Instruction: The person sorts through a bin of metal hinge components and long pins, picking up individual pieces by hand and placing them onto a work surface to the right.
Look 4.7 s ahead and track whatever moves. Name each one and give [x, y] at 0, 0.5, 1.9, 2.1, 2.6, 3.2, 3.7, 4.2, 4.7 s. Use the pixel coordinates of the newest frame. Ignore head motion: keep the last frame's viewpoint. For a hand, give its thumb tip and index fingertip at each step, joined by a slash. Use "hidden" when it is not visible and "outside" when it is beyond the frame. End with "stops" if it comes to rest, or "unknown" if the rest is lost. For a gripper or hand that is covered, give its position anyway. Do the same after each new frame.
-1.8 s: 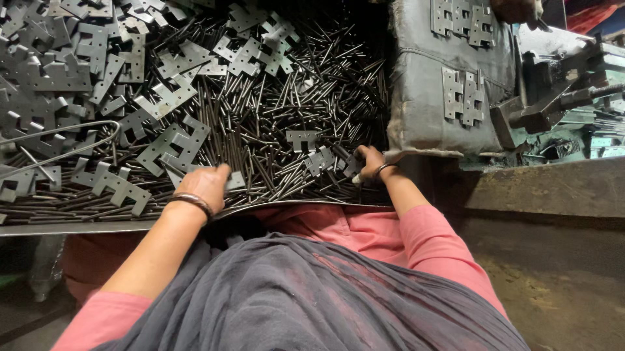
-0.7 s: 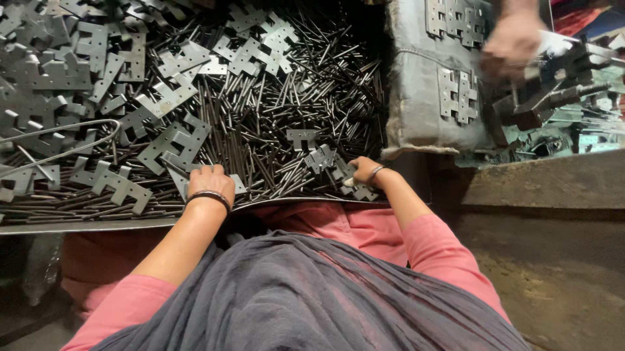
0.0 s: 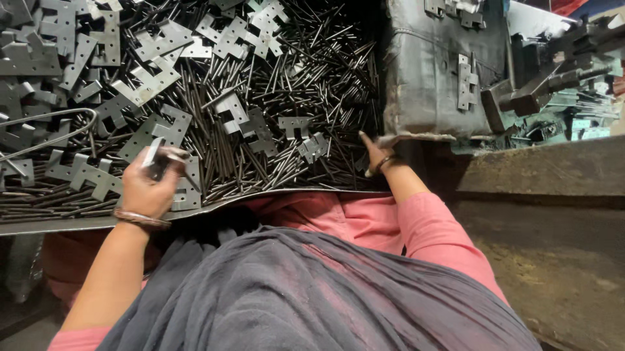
notched steel hinge leaf 1: [159, 158] [134, 172] [432, 88] [503, 81] [431, 82] [431, 82] [431, 82] hidden hidden
notched steel hinge leaf 3: [294, 126] [294, 126] [294, 126] [294, 126] [279, 112] [332, 138] [341, 147] [232, 174] [470, 66]
notched steel hinge leaf 7: [173, 126] [173, 126] [181, 133] [186, 141] [201, 161] [215, 134] [225, 114] hidden hidden
left hand: [181, 160]/[179, 154] [149, 154]/[142, 153] [176, 146]/[186, 122] [186, 159]/[190, 117] [199, 133]/[207, 116] [192, 133]/[207, 95] [225, 120]/[235, 114] [239, 133]/[262, 136] [198, 186]/[193, 154]
right hand: [367, 176]/[361, 135] [371, 177]/[373, 152] [419, 101]/[429, 80] [482, 99]/[497, 75] [286, 128]/[272, 109] [347, 130]/[354, 122] [359, 125]/[356, 121] [254, 167]/[246, 133] [463, 83]/[481, 47]

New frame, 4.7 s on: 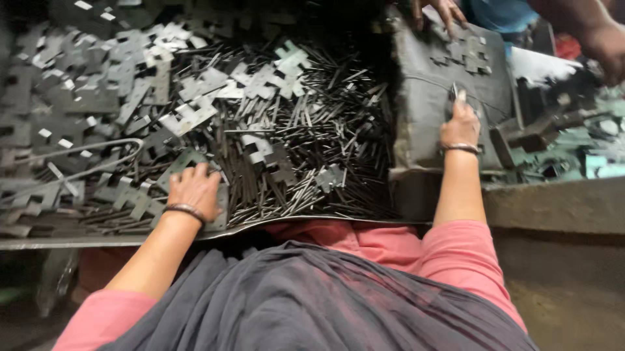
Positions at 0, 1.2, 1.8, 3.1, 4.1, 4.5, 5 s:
notched steel hinge leaf 2: [281, 164] [340, 155] [261, 181] [448, 129] [448, 129] hidden hidden
notched steel hinge leaf 3: [454, 98] [420, 134] [420, 134] [420, 134] [420, 134] hidden hidden
notched steel hinge leaf 4: [257, 148] [257, 148] [257, 148] [237, 150] [320, 162] [254, 198] [440, 85]
notched steel hinge leaf 5: [218, 206] [218, 206] [218, 206] [219, 209] [227, 182] hidden hidden
notched steel hinge leaf 8: [182, 168] [182, 168] [182, 168] [182, 168] [182, 168] [182, 168] [193, 181]
left hand: [217, 212]/[214, 183] [204, 193]/[217, 180] [282, 167]/[276, 159] [198, 199]/[214, 200] [234, 164]/[241, 164] [250, 170]/[274, 175] [208, 196]/[183, 174]
right hand: [454, 113]/[466, 82] [349, 162]/[352, 147] [284, 190]/[274, 171] [264, 168]/[245, 155] [331, 152]/[332, 138] [264, 208]/[250, 181] [436, 106]/[441, 85]

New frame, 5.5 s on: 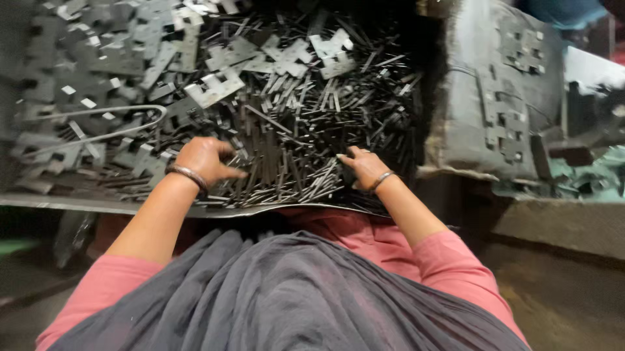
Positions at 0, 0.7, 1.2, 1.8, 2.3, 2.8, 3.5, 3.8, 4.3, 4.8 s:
notched steel hinge leaf 6: [347, 171] [363, 118] hidden hidden hidden hidden hidden hidden hidden hidden
notched steel hinge leaf 8: [227, 154] [240, 165] [250, 173] [200, 180] [276, 193] [324, 198] [494, 182] [565, 180] [533, 118] [565, 114]
left hand: [233, 178]/[226, 158] [258, 164]/[254, 161] [247, 169]/[257, 167] [213, 178]/[217, 145] [250, 181]/[279, 182] [291, 206]/[307, 193] [260, 160]/[249, 135] [259, 158]/[247, 135] [256, 161]/[243, 142] [258, 160]/[246, 146]
right hand: [358, 185]/[340, 157] [358, 117]/[364, 102] [301, 111]/[292, 82] [279, 138]/[279, 117] [285, 218]/[279, 184] [329, 210]/[327, 180] [488, 185]/[494, 161] [543, 192]/[561, 172] [533, 131]/[536, 107] [530, 163]/[539, 147]

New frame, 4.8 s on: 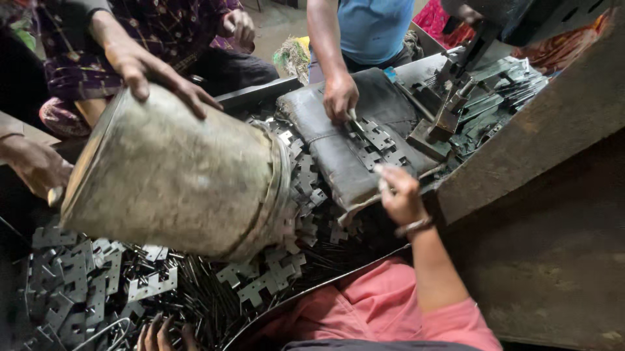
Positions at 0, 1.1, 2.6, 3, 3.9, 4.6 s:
notched steel hinge leaf 9: hidden outside hidden outside hidden [144, 329]
notched steel hinge leaf 10: hidden hidden [252, 247] [172, 282] [203, 253] [221, 248]
left hand: [181, 318]/[161, 313] [143, 347]/[117, 336] outside [104, 347]/outside outside/[67, 349] [166, 303]/[168, 274]
right hand: [384, 180]/[379, 167] [332, 218]/[326, 213] [250, 244]/[242, 230] [174, 285]/[157, 272] [202, 266]/[194, 246] [224, 266]/[207, 237]

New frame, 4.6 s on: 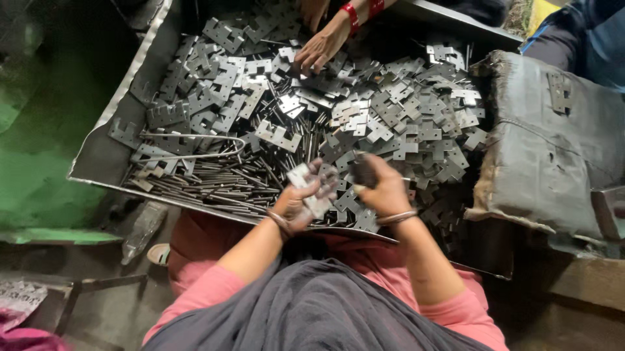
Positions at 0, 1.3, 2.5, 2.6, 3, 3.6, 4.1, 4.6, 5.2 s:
notched steel hinge leaf 9: [311, 189] [516, 171] hidden hidden hidden hidden hidden hidden hidden
notched steel hinge leaf 11: hidden hidden [251, 157] [254, 157] [334, 162] [479, 162] [530, 167] stops
notched steel hinge leaf 12: hidden hidden [225, 182] [238, 181] [225, 172] hidden hidden hidden hidden
notched steel hinge leaf 13: hidden hidden hidden hidden hidden hidden [285, 126] [235, 123] [303, 150]
notched steel hinge leaf 14: hidden hidden hidden hidden hidden hidden hidden [340, 125] [406, 178]
left hand: [316, 183]/[321, 163] [251, 133]/[256, 136] [230, 184]/[231, 182] [219, 175]/[221, 171] [244, 195]/[239, 159] [339, 151]/[320, 134] [287, 142]/[282, 133] [247, 143]/[239, 131] [299, 156]/[294, 151]
right hand: [356, 187]/[360, 156] [328, 161]/[318, 155] [276, 167]/[264, 149] [280, 165]/[272, 148] [351, 181]/[347, 172] [485, 184]/[489, 166] [424, 157]/[423, 144] [352, 141]/[340, 131] [415, 189]/[416, 176]

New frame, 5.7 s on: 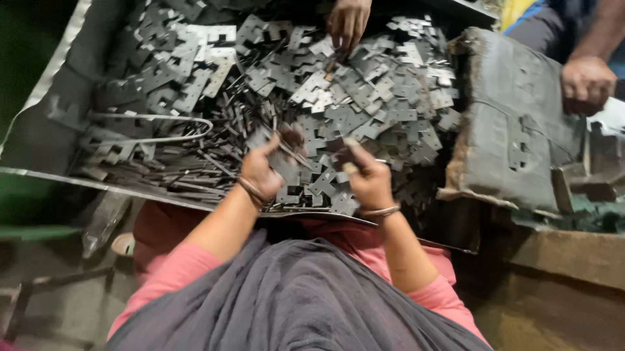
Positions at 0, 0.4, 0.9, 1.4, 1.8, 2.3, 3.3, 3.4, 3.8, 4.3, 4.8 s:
notched steel hinge leaf 13: [278, 156] [361, 167] [536, 126] [546, 166] stops
notched steel hinge leaf 14: [342, 156] [354, 178] hidden hidden hidden hidden hidden hidden hidden hidden hidden
notched steel hinge leaf 15: hidden hidden hidden [283, 164] [215, 106] [288, 133] [321, 155] [345, 169] [424, 171] [474, 126] hidden
notched steel hinge leaf 16: hidden hidden hidden [369, 132] [373, 132] [363, 181] [337, 160] [351, 176] [425, 177] hidden hidden
left hand: [277, 133]/[289, 128] [333, 180]/[333, 166] [279, 192]/[275, 166] [278, 165]/[280, 162] [243, 118]/[236, 74] [280, 140]/[276, 134] [330, 171]/[322, 151] [287, 138]/[270, 127] [190, 136]/[180, 121] [211, 119]/[215, 109] [223, 141]/[231, 116]
right hand: [348, 167]/[348, 142] [362, 181]/[356, 163] [528, 141]/[538, 123] [384, 150]/[370, 132] [378, 146]/[374, 137] [367, 188]/[374, 166] [342, 182]/[344, 155] [358, 187]/[354, 165] [433, 179]/[438, 160] [463, 136]/[473, 120] [358, 168]/[364, 159]

